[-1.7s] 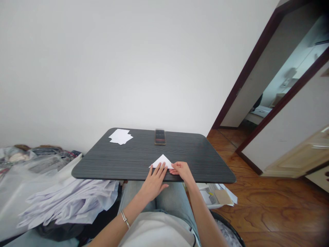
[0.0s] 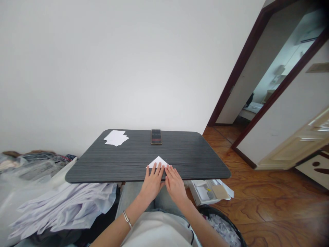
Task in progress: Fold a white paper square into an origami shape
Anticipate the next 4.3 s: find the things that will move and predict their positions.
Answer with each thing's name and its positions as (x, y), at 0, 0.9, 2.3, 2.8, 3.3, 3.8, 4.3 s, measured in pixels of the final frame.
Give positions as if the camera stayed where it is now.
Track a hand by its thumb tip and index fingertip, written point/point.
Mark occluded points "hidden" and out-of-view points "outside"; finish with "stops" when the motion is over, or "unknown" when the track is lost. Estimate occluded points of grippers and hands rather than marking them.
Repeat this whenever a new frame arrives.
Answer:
right hand: (168, 178)/(164, 168) (166, 179)/(164, 167) (176, 172)/(173, 167) (174, 172)/(171, 167) (175, 173)/(172, 168) (174, 168)/(171, 165) (172, 163)/(171, 162)

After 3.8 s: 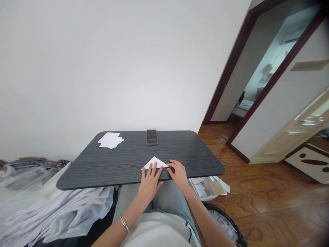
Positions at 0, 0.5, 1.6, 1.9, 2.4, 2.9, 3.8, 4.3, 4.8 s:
left hand: (161, 180)/(164, 166) (160, 175)/(157, 160) (147, 163)/(147, 158) (159, 185)/(163, 171) (161, 191)/(160, 171) (161, 190)/(159, 171) (160, 187)/(159, 171) (158, 185)/(159, 171) (156, 183)/(154, 168)
right hand: (170, 168)/(167, 165) (168, 163)/(167, 162) (166, 162)/(166, 166) (164, 165)/(165, 168) (164, 166)/(165, 170) (167, 167)/(167, 171) (166, 184)/(161, 172) stops

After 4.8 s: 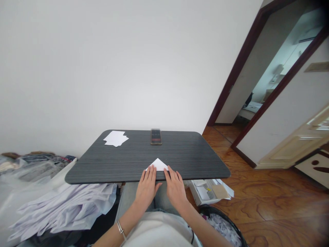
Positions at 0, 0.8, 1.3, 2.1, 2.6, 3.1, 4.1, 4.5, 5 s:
left hand: (160, 182)/(158, 167) (152, 185)/(153, 172) (151, 182)/(154, 171) (141, 182)/(145, 172) (144, 181)/(146, 172) (153, 183)/(157, 172) (146, 182)/(145, 171) (152, 172)/(153, 165) (150, 171)/(155, 167)
right hand: (170, 182)/(165, 169) (168, 181)/(159, 170) (165, 180)/(157, 170) (177, 182)/(172, 172) (167, 183)/(161, 170) (160, 183)/(157, 171) (173, 182)/(171, 171) (176, 183)/(171, 171) (179, 167)/(174, 169)

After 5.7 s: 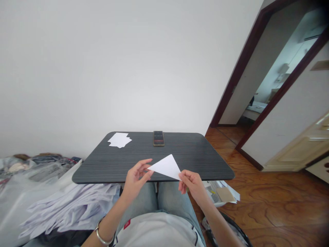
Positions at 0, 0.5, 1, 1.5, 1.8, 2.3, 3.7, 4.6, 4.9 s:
folded white paper: (168, 167) (163, 165) (162, 166) (163, 167) (165, 165) (159, 169) (161, 169) (159, 174) (158, 174)
left hand: (152, 170)/(151, 160) (153, 168)/(152, 162) (158, 171)/(148, 154) (157, 170)/(147, 154) (147, 165)/(145, 158) (166, 177)/(164, 179) (149, 170)/(152, 165) (149, 169)/(152, 176) (150, 170)/(152, 177)
right hand: (179, 173)/(180, 182) (184, 168)/(178, 180) (175, 174)/(174, 182) (171, 175)/(172, 182) (172, 173)/(172, 180) (168, 178)/(169, 186) (172, 175)/(168, 182) (171, 176)/(172, 186) (171, 176)/(172, 186)

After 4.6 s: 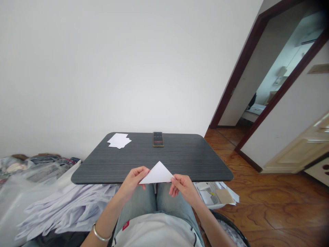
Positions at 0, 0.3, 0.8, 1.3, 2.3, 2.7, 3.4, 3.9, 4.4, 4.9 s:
folded white paper: (159, 174) (158, 175) (154, 170) (161, 177) (158, 178) (160, 177) (161, 176) (161, 169) stops
left hand: (149, 170)/(151, 177) (150, 171)/(151, 178) (150, 174)/(149, 176) (154, 177)/(154, 179) (158, 178)/(158, 171) (145, 168)/(146, 158) (150, 179)/(151, 179) (152, 174)/(150, 177) (151, 175)/(150, 178) (151, 172)/(147, 179)
right hand: (171, 177)/(171, 187) (171, 177)/(171, 187) (172, 176)/(170, 167) (168, 186)/(163, 181) (169, 182)/(167, 182) (171, 181)/(169, 181) (173, 180)/(171, 181) (172, 176)/(172, 177) (172, 174)/(172, 179) (173, 171)/(172, 178)

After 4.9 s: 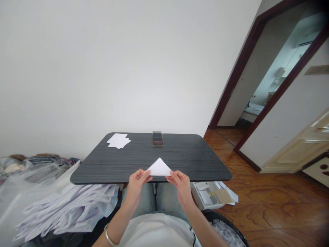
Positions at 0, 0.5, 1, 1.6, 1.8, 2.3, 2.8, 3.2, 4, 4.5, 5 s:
folded white paper: (159, 168) (158, 172) (156, 175) (156, 179) (157, 181) stops
left hand: (150, 172)/(146, 179) (152, 180)/(152, 177) (156, 179)/(156, 181) (156, 178)/(158, 177) (157, 179)/(160, 175) (156, 175)/(157, 176) (156, 174)/(153, 169) (156, 174)/(152, 171) (157, 176)/(157, 174) stops
right hand: (172, 171)/(171, 178) (171, 172)/(170, 176) (167, 178)/(167, 179) (166, 178)/(168, 182) (167, 178)/(169, 182) (168, 175)/(169, 181) (168, 175)/(169, 180) (169, 174)/(170, 173) (170, 172)/(169, 173) stops

